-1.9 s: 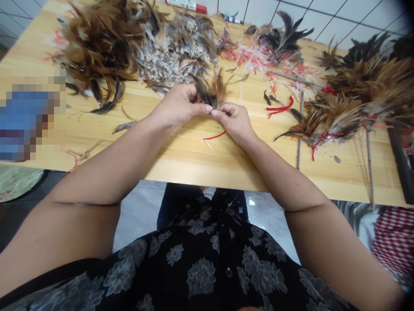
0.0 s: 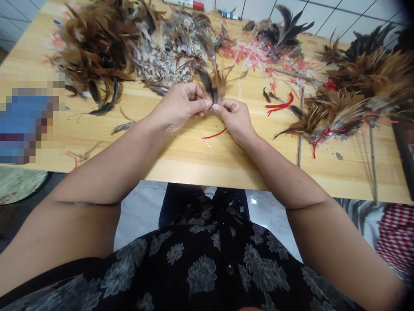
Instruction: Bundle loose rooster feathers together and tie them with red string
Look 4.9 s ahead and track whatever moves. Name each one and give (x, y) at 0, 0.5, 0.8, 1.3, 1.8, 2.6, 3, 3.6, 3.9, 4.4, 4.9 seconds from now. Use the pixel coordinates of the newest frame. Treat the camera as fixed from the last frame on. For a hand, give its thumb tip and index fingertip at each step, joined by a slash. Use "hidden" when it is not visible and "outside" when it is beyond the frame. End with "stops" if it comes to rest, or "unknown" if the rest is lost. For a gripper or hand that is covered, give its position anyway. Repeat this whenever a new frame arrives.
small bunch of brown feathers: (214, 87) (221, 84) (224, 83) (220, 84) (221, 85) (220, 85) (214, 91) (216, 92) (220, 88) stops
small dark feather: hidden hidden hidden (163, 95) (194, 102) (197, 106) (207, 108) hidden hidden hidden hidden
left hand: (219, 106)/(203, 102) (157, 78)/(162, 78) (156, 94)/(164, 88) (166, 87)/(160, 86) (185, 105)/(185, 104) (193, 108)/(196, 110) (203, 109)/(206, 111) (208, 108)/(212, 110) (160, 67)/(162, 69) (165, 86)/(160, 90) (161, 94)/(166, 100)
right hand: (197, 97)/(214, 114) (204, 97)/(215, 112) (209, 95)/(216, 110) (208, 98)/(214, 111) (208, 98)/(213, 111) (206, 97)/(215, 112) (198, 106)/(212, 117) (197, 110)/(213, 118) (202, 100)/(217, 114) (207, 96)/(214, 111) (206, 100)/(214, 112)

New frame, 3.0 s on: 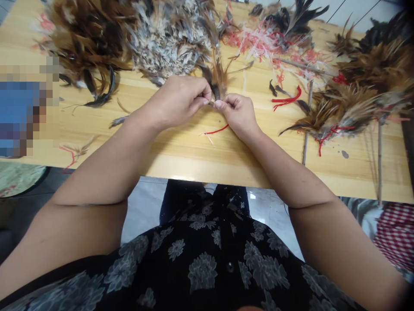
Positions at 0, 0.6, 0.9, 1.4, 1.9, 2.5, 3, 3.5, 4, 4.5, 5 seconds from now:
small bunch of brown feathers: (218, 83) (219, 84) (224, 79) (224, 77) (224, 77) (223, 78) (223, 79) (221, 78) (218, 80) (218, 81) (226, 76)
curved brown feather: hidden hidden hidden hidden hidden (191, 100) (192, 97) (197, 84) (208, 81) hidden hidden
left hand: (206, 103)/(209, 104) (211, 101)/(216, 104) (160, 55)/(161, 57) (165, 77)/(159, 81) (162, 86)/(166, 92) (168, 101)/(172, 101) (176, 100)/(180, 105) (202, 96)/(189, 89) (225, 101)/(202, 94) (226, 98)/(203, 93) (191, 94)/(190, 95)
right hand: (201, 99)/(215, 111) (199, 103)/(216, 112) (205, 92)/(220, 108) (210, 88)/(217, 104) (209, 92)/(217, 106) (208, 91)/(218, 108) (208, 92)/(218, 108) (205, 91)/(218, 108) (200, 94)/(216, 110) (196, 98)/(215, 111) (209, 89)/(217, 104)

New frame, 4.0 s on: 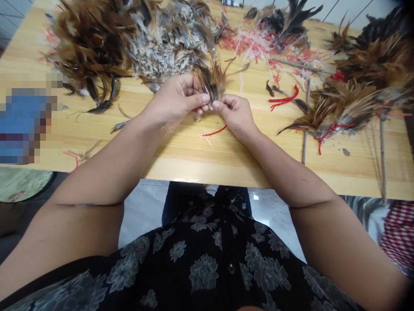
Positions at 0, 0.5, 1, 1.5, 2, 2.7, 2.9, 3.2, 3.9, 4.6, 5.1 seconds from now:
small bunch of brown feathers: (215, 83) (215, 84) (223, 78) (222, 78) (220, 80) (218, 82) (218, 82) (223, 79) (217, 84) (216, 85) (217, 80)
thin brown feather: hidden hidden (206, 100) (205, 87) (205, 91) (211, 88) hidden hidden hidden hidden hidden
left hand: (221, 103)/(199, 97) (223, 100)/(200, 96) (189, 97)/(188, 98) (203, 91)/(193, 91) (218, 96)/(201, 80) (222, 99)/(206, 85) (213, 96)/(199, 82) (201, 127)/(202, 126) (205, 106)/(203, 105) (214, 107)/(210, 108) (206, 86)/(192, 89)
right hand: (197, 97)/(214, 112) (194, 101)/(213, 113) (206, 92)/(215, 106) (209, 89)/(214, 106) (204, 92)/(212, 108) (197, 101)/(213, 111) (200, 97)/(214, 110) (205, 93)/(218, 108) (199, 97)/(214, 110) (194, 106)/(213, 114) (199, 99)/(218, 110)

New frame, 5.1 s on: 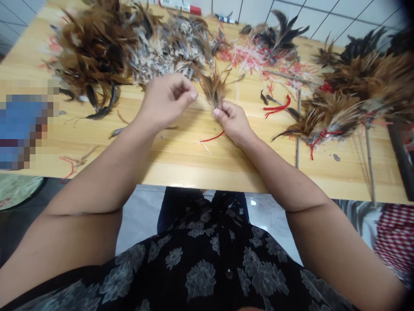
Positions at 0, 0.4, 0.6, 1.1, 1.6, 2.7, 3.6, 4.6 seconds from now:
small bunch of brown feathers: (215, 89) (214, 89) (213, 89) (203, 86) (211, 89) (215, 86) (212, 91) (222, 82)
left hand: (204, 94)/(191, 97) (220, 110)/(206, 112) (219, 112)/(205, 110) (215, 105)/(198, 108) (209, 105)/(195, 96) (199, 107)/(198, 109) (209, 113)/(205, 100) (169, 96)/(179, 93)
right hand: (197, 106)/(215, 117) (201, 113)/(210, 121) (203, 114)/(209, 122) (193, 111)/(206, 119) (201, 107)/(213, 121) (203, 97)/(214, 117) (193, 111)/(207, 121) (210, 94)/(221, 113)

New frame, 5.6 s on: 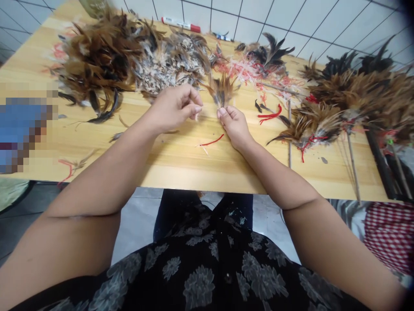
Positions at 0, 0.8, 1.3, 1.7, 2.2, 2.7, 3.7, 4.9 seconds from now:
small bunch of brown feathers: (222, 92) (214, 97) (217, 96) (217, 97) (215, 99) (219, 95) (220, 95) (209, 101)
left hand: (209, 111)/(199, 107) (213, 114)/(204, 117) (208, 111)/(199, 105) (215, 104)/(205, 101) (218, 105)/(209, 103) (207, 92)/(190, 85) (166, 103)/(171, 102) (199, 122)/(204, 122)
right hand: (209, 99)/(220, 118) (200, 111)/(208, 123) (204, 109)/(214, 122) (202, 109)/(210, 121) (195, 113)/(208, 123) (207, 109)/(216, 122) (210, 109)/(216, 122) (194, 115)/(205, 127)

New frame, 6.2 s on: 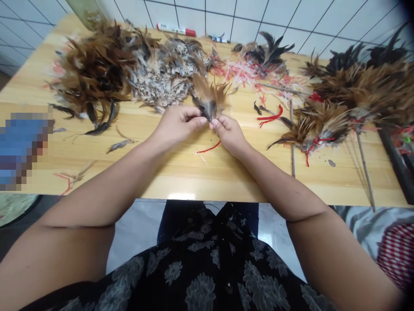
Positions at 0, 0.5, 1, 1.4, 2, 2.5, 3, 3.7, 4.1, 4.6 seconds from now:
small bunch of brown feathers: (210, 100) (210, 101) (204, 107) (190, 100) (196, 103) (204, 105) (210, 98) (215, 94) (213, 95) (212, 96)
left hand: (204, 122)/(200, 128) (217, 125)/(205, 126) (219, 134)/(204, 131) (211, 110)/(197, 119) (215, 116)/(198, 122) (214, 124)/(205, 122) (210, 123)/(198, 115) (168, 115)/(174, 111) (177, 113)/(171, 113) (178, 110)/(171, 110)
right hand: (197, 113)/(212, 128) (196, 124)/(207, 136) (193, 130)/(204, 141) (192, 130)/(199, 133) (191, 129)/(200, 133) (189, 129)/(206, 134) (202, 110)/(211, 128) (208, 106)/(216, 124) (207, 108)/(212, 125) (204, 107)/(215, 125)

